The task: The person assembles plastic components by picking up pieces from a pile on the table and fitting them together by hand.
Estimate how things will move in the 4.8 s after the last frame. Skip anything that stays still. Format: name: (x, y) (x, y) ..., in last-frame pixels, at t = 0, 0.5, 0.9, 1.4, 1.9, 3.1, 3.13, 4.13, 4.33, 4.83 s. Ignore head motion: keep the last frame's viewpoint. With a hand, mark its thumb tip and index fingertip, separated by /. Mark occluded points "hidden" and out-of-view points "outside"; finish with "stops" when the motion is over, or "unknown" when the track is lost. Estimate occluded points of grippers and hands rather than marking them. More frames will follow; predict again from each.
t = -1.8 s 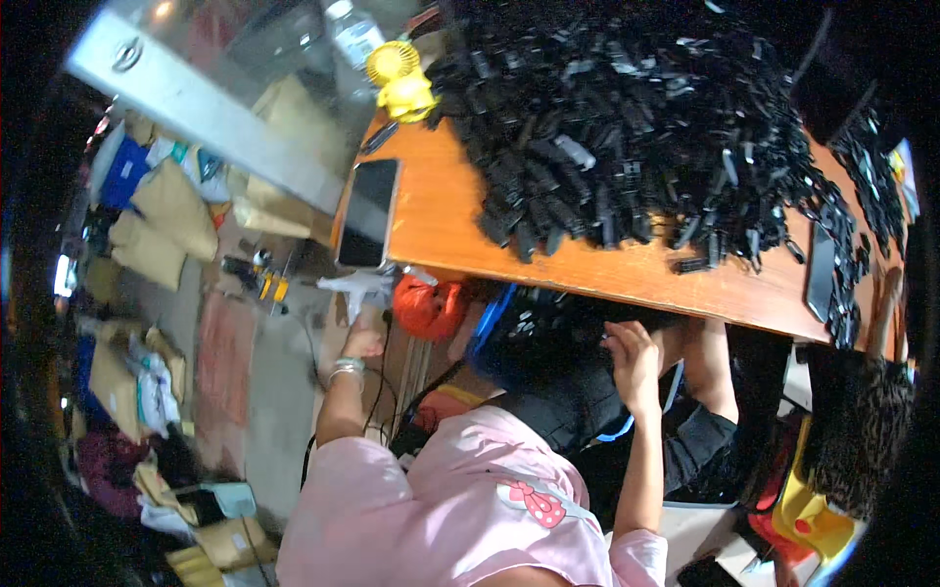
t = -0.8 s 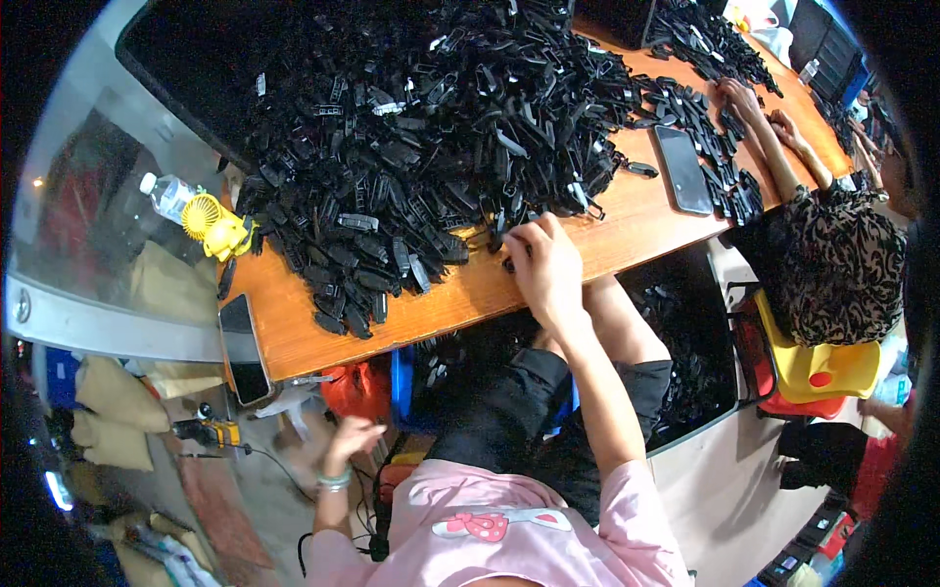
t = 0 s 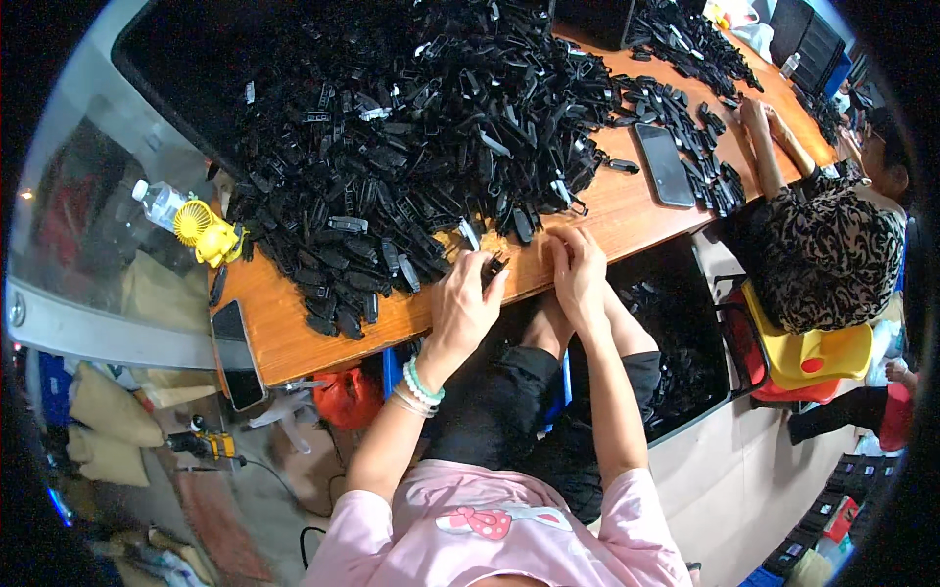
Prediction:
black plastic cover piece: (493, 267) (489, 286) (499, 298) (495, 296) (494, 318) hidden hidden hidden hidden hidden
black plastic loop frame: hidden (577, 202) (537, 234) (557, 230) (513, 317) hidden hidden hidden hidden hidden
black plastic loop frame: hidden hidden hidden hidden hidden hidden hidden hidden (565, 206) (548, 247)
left hand: (500, 267)/(490, 251) (494, 295)/(493, 273) (496, 301)/(500, 277) (499, 301)/(495, 280) (499, 329)/(490, 304) (412, 374)/(422, 365) (390, 382)/(398, 374) (283, 443)/(286, 445) (307, 431)/(310, 436) (492, 249)/(489, 231)
right hand: (552, 232)/(551, 227) (570, 202)/(580, 182) (533, 245)/(539, 216) (559, 239)/(563, 219) (514, 329)/(511, 297) (476, 361)/(478, 342) (478, 361)/(479, 342) (578, 200)/(577, 174) (569, 215)/(572, 191) (562, 252)/(564, 232)

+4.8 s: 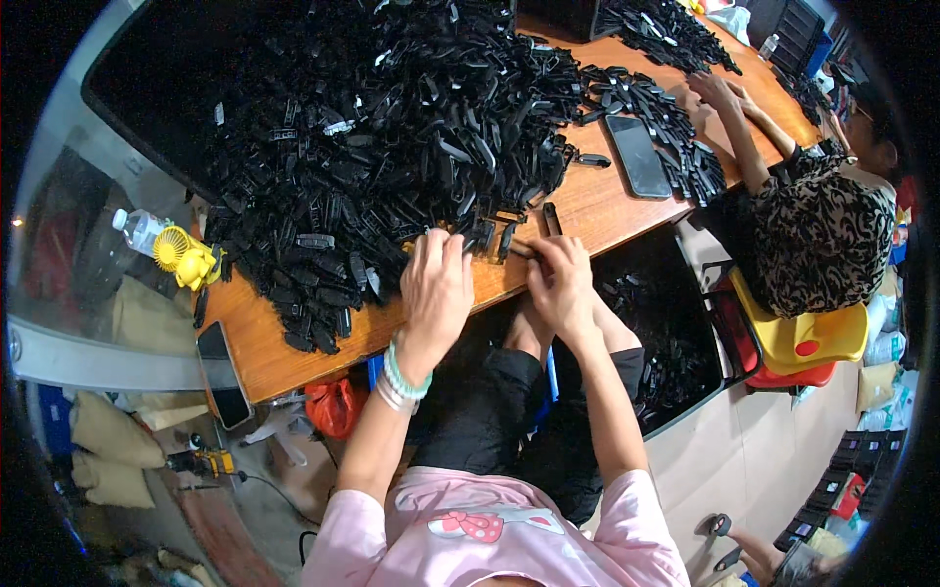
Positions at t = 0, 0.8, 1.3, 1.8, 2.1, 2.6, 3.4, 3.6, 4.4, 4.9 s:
black plastic loop frame: (523, 251) (530, 256) (492, 323) (480, 352) (472, 362) (461, 377) hidden hidden hidden hidden
black plastic cover piece: hidden (444, 254) (475, 339) (459, 352) (455, 362) (450, 378) hidden hidden hidden hidden
black plastic loop frame: (551, 219) (551, 219) (551, 219) (551, 219) (551, 219) (551, 219) (551, 219) (557, 222) (528, 257) (514, 268)
left hand: (465, 256)/(461, 239) (477, 278)/(479, 265) (478, 348)/(471, 316) (460, 362)/(453, 336) (457, 369)/(448, 345) (438, 385)/(451, 369) (410, 418)/(399, 426) (474, 332)/(473, 325) (501, 229)/(482, 237) (492, 247)/(475, 250)
right hand: (538, 255)/(538, 235) (537, 266)/(540, 242) (490, 333)/(486, 311) (484, 363)/(472, 331) (484, 374)/(464, 342) (459, 385)/(461, 372) (519, 313)/(519, 314) (560, 233)/(562, 229) (522, 265)/(532, 244) (518, 264)/(514, 251)

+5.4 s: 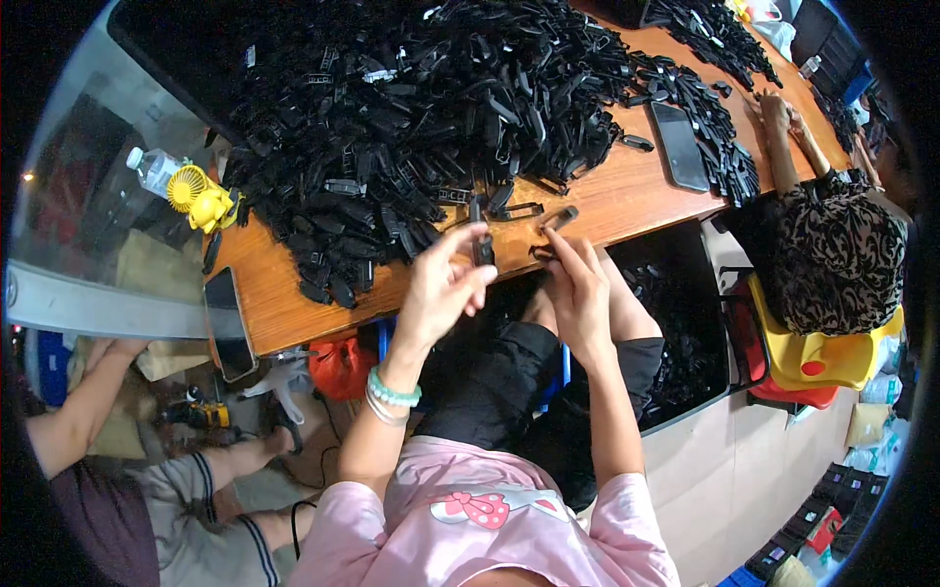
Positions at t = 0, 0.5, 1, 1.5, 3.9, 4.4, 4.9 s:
black plastic loop frame: (542, 252) (500, 314) (493, 316) (491, 327) hidden hidden hidden
black plastic cover piece: (483, 251) (484, 312) (480, 314) (476, 326) hidden hidden hidden
black plastic loop frame: (560, 220) (560, 220) (560, 220) (560, 220) (462, 330) hidden hidden
left hand: (491, 267)/(486, 230) (486, 323)/(479, 298) (485, 323)/(478, 294) (467, 339)/(470, 302) (453, 327)/(462, 312) (314, 305)/(314, 278) (322, 311)/(308, 302)
right hand: (552, 263)/(546, 227) (506, 325)/(497, 286) (497, 329)/(488, 288) (482, 347)/(488, 299) (471, 333)/(477, 317) (508, 229)/(500, 211) (529, 234)/(531, 216)

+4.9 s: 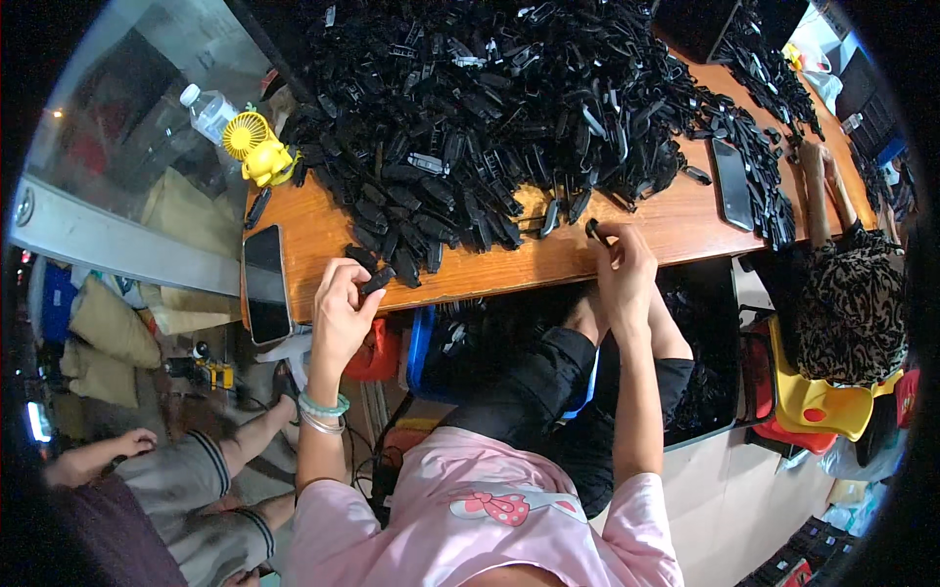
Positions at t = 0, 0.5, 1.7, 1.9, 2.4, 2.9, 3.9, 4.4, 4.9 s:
black plastic loop frame: (598, 233) (557, 295) (532, 340) hidden hidden hidden hidden hidden hidden
black plastic cover piece: (376, 280) (496, 309) (513, 343) hidden hidden hidden hidden hidden hidden
black plastic cover piece: (360, 257) (360, 257) (360, 257) (362, 263) (320, 266) (498, 287) (544, 306) (539, 316) hidden
black plastic loop frame: hidden hidden hidden hidden (553, 207) (583, 220) (549, 313) (547, 319) hidden
left hand: (374, 285)/(362, 273) (493, 320)/(492, 293) (485, 315)/(487, 300) (349, 271)/(352, 255) (315, 266)/(317, 246) (500, 294)/(506, 277) (553, 311)/(543, 291) (538, 290)/(540, 279) (509, 182)/(521, 163)
right hand: (594, 243)/(598, 226) (566, 302)/(562, 276) (531, 346)/(534, 324) (560, 289)/(556, 282) (533, 231)/(534, 210) (577, 233)/(587, 211) (546, 323)/(552, 281) (544, 321)/(547, 306) (564, 232)/(575, 220)

